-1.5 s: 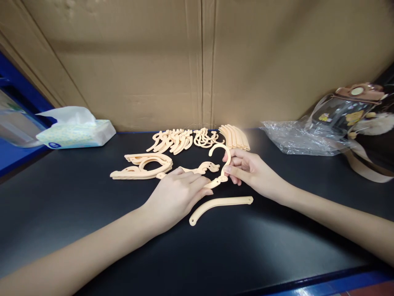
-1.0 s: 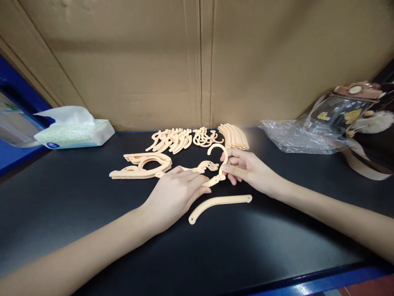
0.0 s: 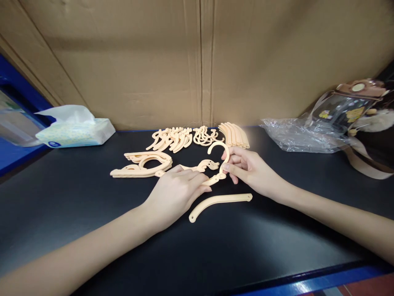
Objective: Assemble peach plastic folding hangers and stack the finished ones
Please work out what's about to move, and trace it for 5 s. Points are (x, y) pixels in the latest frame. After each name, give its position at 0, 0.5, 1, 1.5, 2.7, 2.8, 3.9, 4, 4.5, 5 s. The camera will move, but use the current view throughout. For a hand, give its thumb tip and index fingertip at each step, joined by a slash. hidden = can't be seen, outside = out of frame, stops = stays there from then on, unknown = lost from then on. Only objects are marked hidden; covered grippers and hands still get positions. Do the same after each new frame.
peach plastic hanger hook: (227, 152) (226, 153) (226, 153) (228, 152) (226, 154) (225, 154) (198, 150) (196, 150) (203, 156) (205, 155)
long curved peach hanger arm: (206, 183) (206, 184) (206, 183) (206, 183) (207, 182) (206, 183) (173, 198) (173, 197) (172, 202) (171, 207)
long curved peach hanger arm: (219, 199) (219, 199) (219, 199) (219, 199) (219, 199) (219, 199) (211, 186) (214, 183) (217, 182) (215, 186)
left hand: (210, 185)/(203, 188) (210, 184)/(204, 188) (210, 185)/(203, 188) (210, 183)/(203, 188) (206, 184)/(201, 188) (207, 185)/(200, 188) (199, 169)/(195, 179) (197, 169)/(195, 176) (202, 171)/(209, 176) (206, 178)/(207, 182)
right hand: (221, 166)/(225, 163) (220, 166)/(224, 163) (220, 167)/(224, 163) (221, 166)/(226, 164) (218, 167)/(221, 159) (218, 168)/(222, 162) (222, 187)/(215, 191) (225, 183)/(215, 186) (218, 186)/(220, 182) (220, 190)/(220, 184)

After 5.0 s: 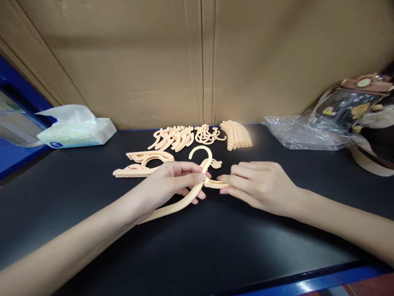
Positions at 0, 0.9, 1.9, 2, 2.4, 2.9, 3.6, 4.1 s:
peach plastic hanger hook: (209, 154) (214, 157) (219, 163) (221, 164) (224, 167) (218, 160) (228, 153) (231, 160)
long curved peach hanger arm: (176, 206) (185, 199) (192, 198) (140, 199) (150, 183) (152, 180) (225, 195) (233, 187)
long curved peach hanger arm: (219, 185) (220, 192) (221, 193) (224, 193) (231, 177) (223, 163) (230, 143) (232, 154)
left hand: (211, 177)/(212, 181) (212, 180)/(216, 187) (211, 184)/(205, 204) (209, 186)/(197, 207) (215, 195)/(195, 201) (213, 191)/(194, 200) (215, 201)/(214, 196) (213, 190)/(219, 186)
right hand: (225, 189)/(225, 183) (224, 197)/(226, 193) (225, 198)/(225, 195) (225, 199)/(231, 195) (224, 194)/(228, 165) (226, 190)/(221, 179) (239, 162)/(236, 163) (247, 158)/(239, 157)

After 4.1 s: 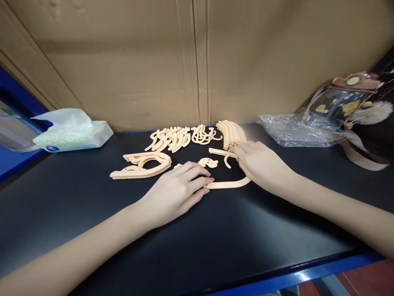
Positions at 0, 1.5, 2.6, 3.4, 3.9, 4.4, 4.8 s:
peach plastic hanger hook: (226, 160) (231, 154) (228, 158) (224, 163) (223, 166) stops
long curved peach hanger arm: (228, 185) (219, 176) (220, 185) (218, 189) (217, 190) stops
long curved peach hanger arm: (227, 153) (237, 145) (232, 148) (229, 153) (228, 157) (227, 160) (226, 161)
short peach hanger end piece: (203, 162) (198, 173) (205, 184) (200, 190) (202, 194) (200, 195) (200, 198)
left hand: (208, 189)/(215, 185) (191, 180)/(201, 177) (207, 189)/(198, 200) (211, 194)/(192, 199) (208, 194)/(191, 196) (208, 195)/(191, 198) (209, 196)/(191, 202)
right hand: (242, 157)/(234, 156) (224, 180)/(224, 175) (221, 189)/(226, 187) (220, 193)/(225, 191) (220, 194)/(221, 193) (218, 194)/(220, 193) (219, 195)/(219, 195)

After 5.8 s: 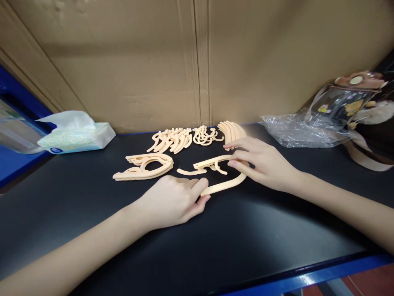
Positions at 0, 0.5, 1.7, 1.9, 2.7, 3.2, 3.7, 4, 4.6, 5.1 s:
peach plastic hanger hook: (217, 166) (218, 165) (221, 154) (219, 157) (214, 157) (213, 171) (215, 173) (210, 173) (206, 184) (202, 189)
long curved peach hanger arm: (225, 185) (226, 191) (229, 194) (227, 194) (224, 192) (219, 189) (221, 189) (208, 192) (202, 210) (202, 173)
long curved peach hanger arm: (221, 159) (220, 158) (225, 149) (224, 150) (219, 150) (218, 164) (219, 166) (219, 169) (214, 184) (205, 203)
short peach hanger end piece: (168, 190) (149, 185) (213, 171) (214, 171) (224, 181) (208, 182) (208, 175) (205, 173) (193, 187) (206, 176)
short peach hanger end piece: (196, 172) (196, 172) (196, 172) (196, 172) (196, 172) (196, 172) (196, 172) (196, 172) (196, 172) (224, 167)
left hand: (206, 194)/(196, 198) (192, 201)/(193, 204) (195, 189)/(218, 188) (214, 205)/(215, 194) (203, 200)/(216, 196) (200, 190)/(212, 182) (202, 180)/(200, 174) (198, 175)/(203, 165) (200, 188)/(190, 173) (199, 178)/(196, 183)
right hand: (231, 163)/(229, 164) (235, 164)/(226, 167) (242, 162)/(229, 158) (240, 164)/(227, 159) (233, 166)/(225, 161) (235, 172)/(224, 172) (229, 173)/(222, 176) (226, 185)/(218, 181) (223, 203)/(208, 179) (231, 176)/(235, 180)

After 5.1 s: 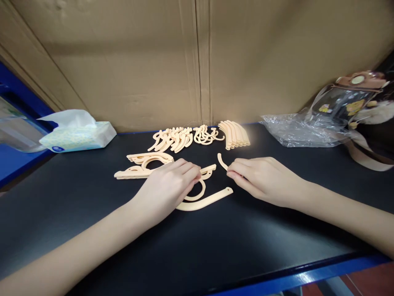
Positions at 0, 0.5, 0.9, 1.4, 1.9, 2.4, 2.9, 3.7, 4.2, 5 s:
peach plastic hanger hook: (203, 187) (197, 178) (197, 180) (197, 175) hidden hidden hidden (200, 169) (201, 170) (203, 173)
long curved peach hanger arm: (203, 172) (197, 165) (200, 164) (200, 160) (182, 162) (208, 166) (207, 162) (208, 160) (209, 163) (211, 167)
long curved peach hanger arm: (205, 201) (200, 195) (203, 195) (203, 193) (204, 191) (204, 192) (205, 184) (210, 182) (210, 182) (211, 185)
short peach hanger end piece: (206, 175) (202, 168) (202, 168) (204, 162) (192, 158) (210, 170) (208, 166) (207, 165) (209, 167) (211, 171)
short peach hanger end piece: (224, 165) (232, 171) (244, 171) (240, 173) (239, 168) (230, 165) (229, 174) (235, 174) (235, 177) (234, 181)
left hand: (199, 177)/(196, 181) (191, 173)/(197, 172) (196, 185)/(205, 170) (202, 185)/(206, 173) (208, 193)/(207, 193) (208, 196)/(208, 194) (209, 188)/(205, 190) (210, 188)/(205, 193) (209, 189)/(205, 195) (210, 192)/(210, 195)
right hand: (232, 174)/(236, 179) (239, 169)/(229, 173) (249, 171)/(236, 175) (234, 179)/(243, 178) (234, 172)/(242, 177) (232, 168)/(237, 175) (233, 177)/(239, 186) (225, 184)/(240, 186) (226, 180)/(242, 188) (228, 186)/(239, 182)

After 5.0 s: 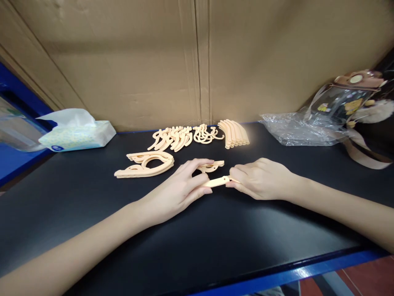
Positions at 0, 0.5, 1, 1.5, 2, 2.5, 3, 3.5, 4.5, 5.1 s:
peach plastic hanger hook: (203, 171) hidden hidden hidden hidden (195, 175) (192, 178) (197, 181) (213, 183) (216, 174)
long curved peach hanger arm: (211, 165) (211, 166) (211, 167) (211, 167) (203, 160) (200, 156) (201, 155) (203, 158) (196, 178) (217, 197)
long curved peach hanger arm: (211, 183) (212, 184) (212, 184) (212, 184) (209, 192) (205, 197) (207, 199) (208, 202) (213, 196) (226, 172)
short peach hanger end piece: (211, 169) (211, 170) (211, 171) (211, 171) (204, 164) (203, 159) (204, 159) (206, 161) (209, 167) (203, 182)
short peach hanger end piece: (233, 179) (233, 181) (234, 182) (234, 183) (237, 190) (216, 174) (213, 186) (223, 197) (217, 182) (209, 170)
left hand: (210, 190)/(210, 193) (209, 190)/(211, 194) (210, 190)/(211, 193) (210, 190)/(211, 193) (208, 184)/(206, 186) (197, 177)/(204, 171) (202, 176)/(206, 171) (203, 180)/(209, 172) (196, 175)/(212, 177) (209, 196)/(217, 169)
right hand: (227, 184)/(239, 180) (228, 185)/(239, 179) (229, 183)/(239, 180) (229, 182)/(240, 180) (230, 191)/(238, 188) (234, 192)/(227, 198) (226, 209)/(224, 198) (230, 207)/(222, 212) (235, 177)/(227, 187) (223, 196)/(218, 176)

